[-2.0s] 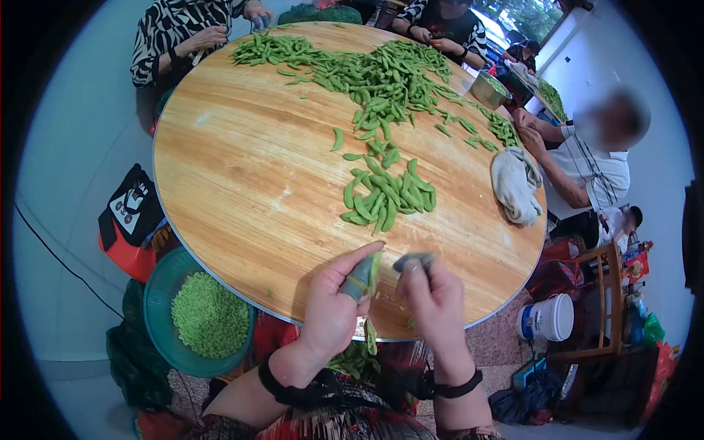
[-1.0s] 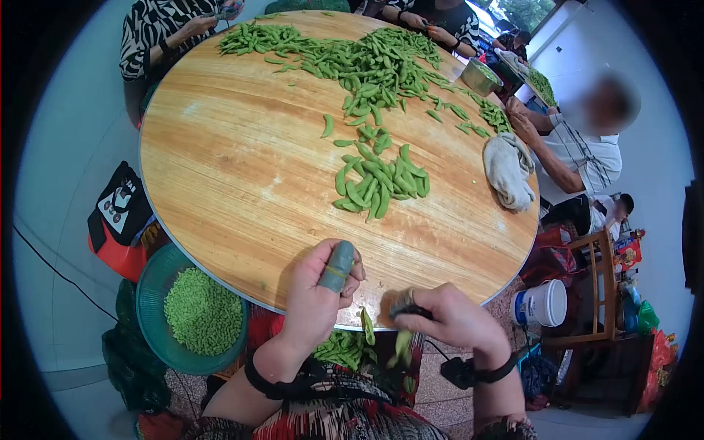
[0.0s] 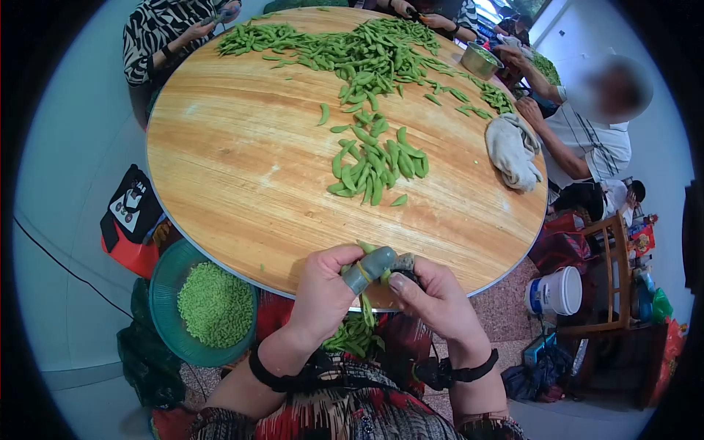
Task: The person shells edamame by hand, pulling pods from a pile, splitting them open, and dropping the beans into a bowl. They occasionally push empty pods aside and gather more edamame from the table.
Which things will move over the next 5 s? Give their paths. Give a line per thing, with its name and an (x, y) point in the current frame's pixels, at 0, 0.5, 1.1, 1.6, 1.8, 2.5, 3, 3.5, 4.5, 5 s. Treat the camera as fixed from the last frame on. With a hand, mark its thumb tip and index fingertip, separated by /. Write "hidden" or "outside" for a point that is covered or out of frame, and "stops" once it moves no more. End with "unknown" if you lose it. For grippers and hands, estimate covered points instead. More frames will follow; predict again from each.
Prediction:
green edamame pod: (374, 258) (369, 262) (372, 208) (397, 227) (405, 226) (390, 315) hidden hidden hidden hidden
small green edamame pod: (399, 200) (399, 200) (399, 200) (399, 200) (399, 200) (399, 200) (391, 210) (383, 268) (363, 271) hidden
green edamame pod: hidden hidden hidden hidden hidden (377, 189) (377, 189) (377, 189) (377, 190) (389, 253)
left hand: (378, 264)/(385, 262) (374, 259)/(379, 258) (385, 226)/(386, 212) (387, 238)/(392, 197) (399, 234)/(409, 196) (294, 259)/(292, 239) (177, 285)/(164, 263) (376, 281)/(377, 252) (362, 269)/(379, 246) (368, 237)/(384, 232)
right hand: (398, 274)/(388, 273) (395, 275)/(387, 295) (394, 227)/(397, 234) (414, 199)/(408, 199) (412, 208)/(405, 206) (397, 284)/(389, 268) (400, 218)/(405, 209) (398, 271)/(395, 291) (382, 198)/(397, 196) (399, 257)/(392, 270)

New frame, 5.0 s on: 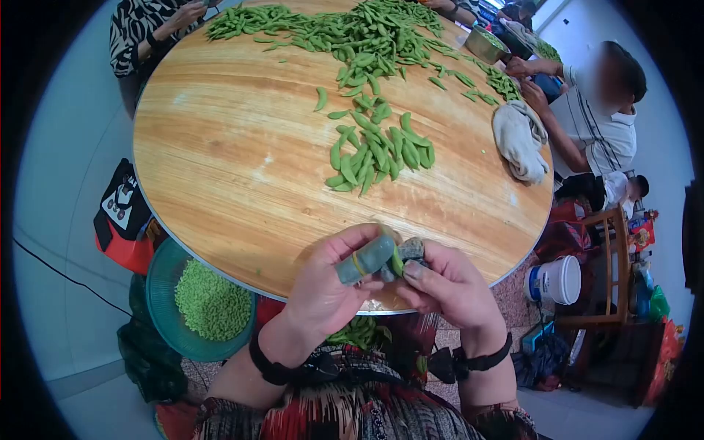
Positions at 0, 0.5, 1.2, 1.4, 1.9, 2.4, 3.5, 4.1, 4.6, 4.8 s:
green edamame pod: (396, 261) (386, 253) (379, 237) (364, 248) (395, 304) stops
green edamame pod: hidden hidden hidden (426, 157) (419, 204) (396, 255) (393, 254) (397, 237) (397, 237) (390, 235)
left hand: (373, 241)/(390, 236) (383, 247)/(375, 237) (382, 256)/(387, 233) (356, 246)/(371, 229) (399, 266)/(403, 244) (385, 246)/(385, 240) (379, 259)/(395, 265) (348, 251)/(371, 243) (347, 286)/(360, 264) (364, 298)/(379, 276)
right hand: (406, 264)/(399, 278) (414, 270)/(405, 293) (408, 244)/(400, 269) (433, 159)/(438, 171) (428, 216)/(434, 213) (426, 267)/(412, 282) (435, 225)/(421, 231) (433, 234)/(428, 238) (431, 221)/(433, 203) (417, 236)/(424, 228)

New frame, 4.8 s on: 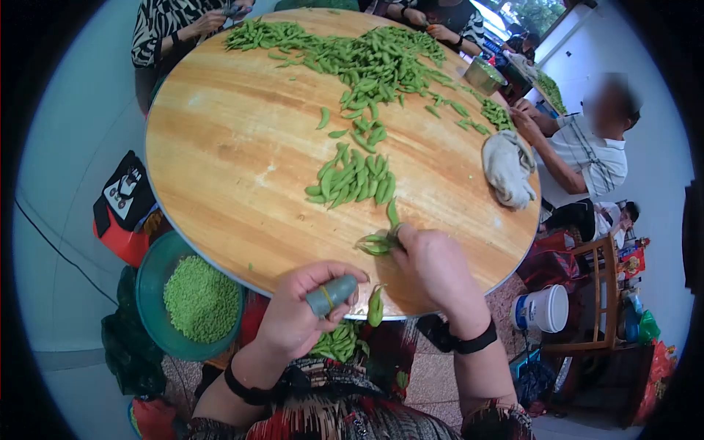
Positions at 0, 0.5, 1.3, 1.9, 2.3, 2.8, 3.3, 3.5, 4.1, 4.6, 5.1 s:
green edamame pod: (375, 244) (377, 265) (368, 240) (389, 238) (381, 242) (383, 249) (358, 288) (366, 295) (360, 373) hidden hidden
long green edamame pod: (393, 213) (393, 213) (393, 213) (393, 213) (393, 213) (393, 213) (393, 213) (393, 213) (393, 213) (388, 223) (352, 243)
left hand: (347, 294)/(362, 276) (366, 265)/(376, 259) (369, 270)/(370, 246) (365, 273)/(386, 239) (372, 272)/(382, 237) (352, 260)/(361, 241) (359, 275)/(358, 260) (361, 281)/(359, 255) (313, 223)/(317, 211) (323, 222)/(332, 216) (348, 238)/(355, 238)
right hand: (400, 248)/(407, 241) (394, 283)/(380, 293) (383, 267)/(380, 278) (383, 261)/(388, 262) (382, 261)/(391, 257) (395, 251)/(401, 250) (367, 283)/(375, 276) (373, 275)/(371, 274) (403, 265)/(406, 262) (408, 234)/(415, 233) (376, 263)/(367, 282)

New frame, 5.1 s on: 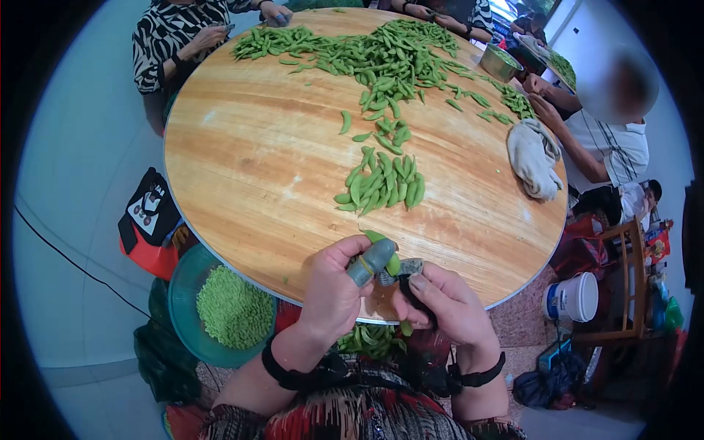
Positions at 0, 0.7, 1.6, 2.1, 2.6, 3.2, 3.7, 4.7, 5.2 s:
green edamame pod: (406, 327) (406, 327) (406, 327) (385, 340) hidden hidden hidden hidden hidden
long green edamame pod: (386, 252) (388, 272) (401, 276) (412, 347) hidden hidden hidden hidden hidden
green edamame pod: hidden (408, 194) (408, 194) (408, 194) (423, 222) (374, 272) (379, 277) (410, 278) (406, 262)
left hand: (382, 249)/(389, 249) (385, 268)/(389, 276) (381, 279)/(389, 251) (224, 268)/(216, 248) (231, 298)/(231, 281) (364, 249)/(376, 243) (369, 253)/(381, 256) (404, 269)/(401, 209) (404, 245)/(406, 211)
right hand: (412, 273)/(403, 292) (408, 275)/(404, 298) (401, 258)/(397, 265) (406, 315)/(411, 307) (438, 226)/(443, 214) (396, 268)/(391, 295) (390, 279)/(391, 305) (416, 255)/(405, 252) (418, 235)/(421, 229)

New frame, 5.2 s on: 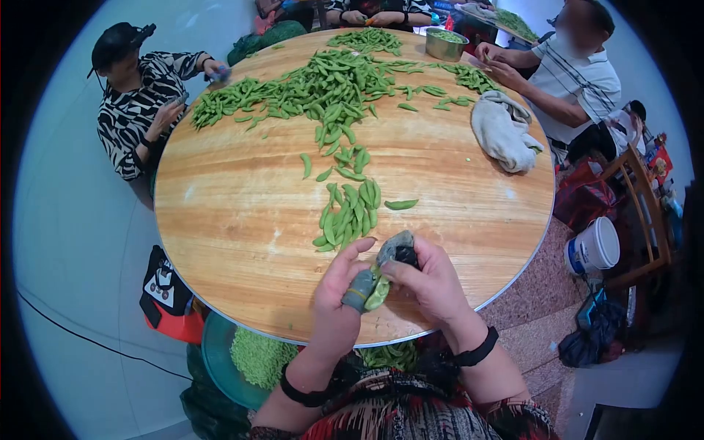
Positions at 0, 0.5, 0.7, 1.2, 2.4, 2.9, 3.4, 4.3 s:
green edamame pod: (377, 291) (353, 268) (348, 270) (352, 279) hidden hidden hidden hidden
green edamame pod: (401, 205) (401, 205) (401, 205) (401, 205) (375, 298) (363, 284) (333, 274) (387, 333)
green edamame pod: hidden hidden hidden hidden hidden (370, 201) (357, 201) (376, 292)
left hand: (372, 276)/(369, 243) (368, 279)/(369, 263) (363, 281)/(363, 272) (375, 296)/(372, 282) (360, 281)/(364, 282) (371, 290)/(368, 278) (325, 269)/(328, 251) (365, 287)/(370, 271)
right hand: (383, 264)/(385, 257) (388, 268)/(382, 278) (387, 289)/(383, 308) (382, 295)/(374, 306) (386, 291)/(390, 315) (378, 289)/(375, 304) (361, 212)/(373, 208) (392, 289)/(396, 285)

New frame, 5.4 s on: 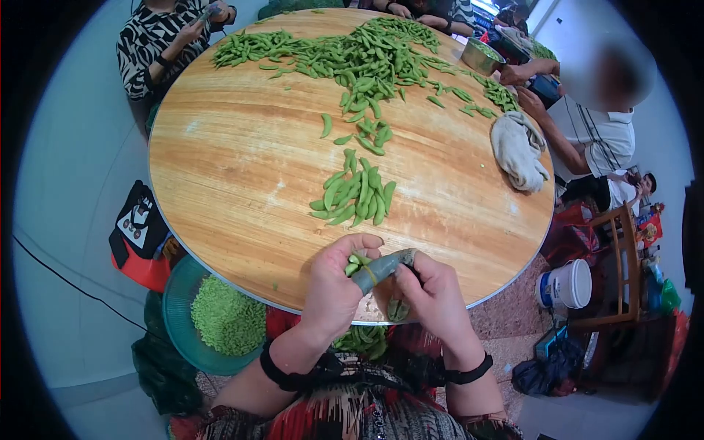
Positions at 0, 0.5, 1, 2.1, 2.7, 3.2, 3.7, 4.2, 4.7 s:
green edamame pod: (372, 264) (379, 263) (371, 274) (360, 258) (389, 373) hidden hidden hidden hidden
green edamame pod: (388, 196) (388, 196) (388, 196) (389, 196) (431, 248) (385, 265) (375, 257) (392, 261) (390, 292)
left hand: (385, 265)/(379, 242) (367, 248)/(382, 237) (372, 255)/(380, 257) (346, 260)/(362, 249) (393, 323)/(417, 283) (380, 265)/(384, 249) (393, 272)/(396, 265) (383, 272)/(391, 233) (376, 292)/(395, 268)
right hand: (398, 268)/(395, 280) (394, 270)/(389, 279) (386, 272)/(379, 287) (402, 195)/(401, 184) (439, 255)/(431, 266) (413, 282)/(405, 302) (395, 277)/(385, 289) (415, 246)/(413, 235) (398, 254)/(396, 246)

